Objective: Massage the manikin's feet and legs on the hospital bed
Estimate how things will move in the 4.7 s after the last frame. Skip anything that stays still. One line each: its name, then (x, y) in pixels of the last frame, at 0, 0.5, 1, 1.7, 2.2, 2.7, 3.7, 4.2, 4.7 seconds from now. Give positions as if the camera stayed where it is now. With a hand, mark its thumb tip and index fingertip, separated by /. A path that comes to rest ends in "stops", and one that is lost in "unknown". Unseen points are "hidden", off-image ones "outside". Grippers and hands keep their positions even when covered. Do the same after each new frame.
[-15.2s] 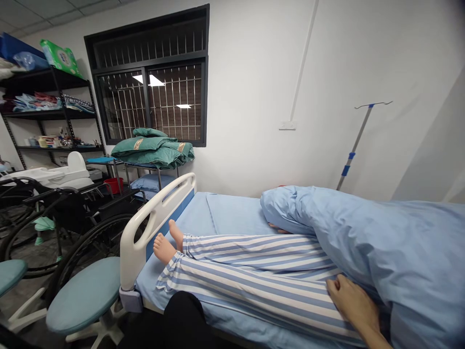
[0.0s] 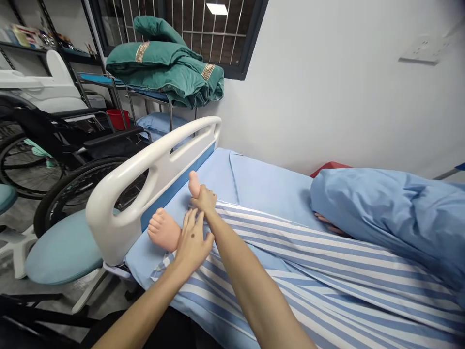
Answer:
manikin leg in striped pajamas: (287, 310) (287, 310) (292, 334) hidden hidden hidden hidden hidden hidden
left hand: (206, 231)/(206, 211) (161, 263)/(157, 249) (175, 253)/(176, 243) unknown
right hand: (192, 199)/(200, 191) (189, 242)/(193, 226) (179, 265)/(187, 241) unknown

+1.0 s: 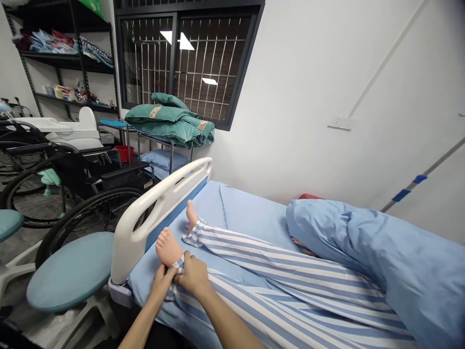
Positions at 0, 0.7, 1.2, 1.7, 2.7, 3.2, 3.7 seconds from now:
manikin leg in striped pajamas: (258, 312) (355, 302) (439, 247) outside (288, 324) (413, 259) (279, 296)
left hand: (176, 267)/(176, 260) (272, 176)/(250, 161) outside/(397, 95) (191, 235)/(189, 226) (209, 223)/(200, 211) outside/(412, 79) (212, 216)/(204, 205)
right hand: (178, 279)/(185, 259) (265, 184)/(259, 182) outside/(452, 132) (186, 242)/(196, 226) (195, 235)/(203, 220) (455, 113)/(400, 119) unknown

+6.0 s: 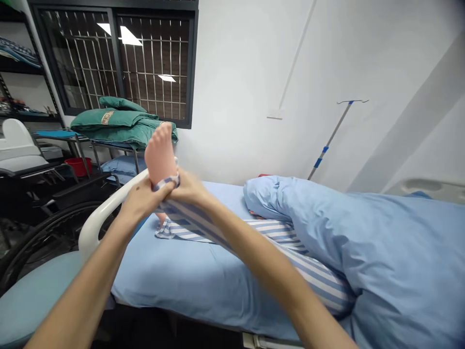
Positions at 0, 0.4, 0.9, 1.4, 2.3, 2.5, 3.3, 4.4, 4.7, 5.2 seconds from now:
manikin leg in striped pajamas: (265, 231) (265, 231) (265, 231) (265, 231) (265, 231) (265, 231) (265, 231) (231, 217) (234, 212) (238, 211)
manikin leg in striped pajamas: (225, 235) (225, 273) (227, 275) (228, 276) (230, 279) (226, 272) stops
left hand: (172, 185)/(165, 184) (150, 248)/(149, 250) (150, 258)/(147, 258) (149, 260)/(148, 260) (149, 266)/(146, 260) (153, 273)/(150, 266) (167, 241)/(170, 239) (184, 227)/(189, 216) (183, 224)/(185, 219) (183, 216)/(185, 210)

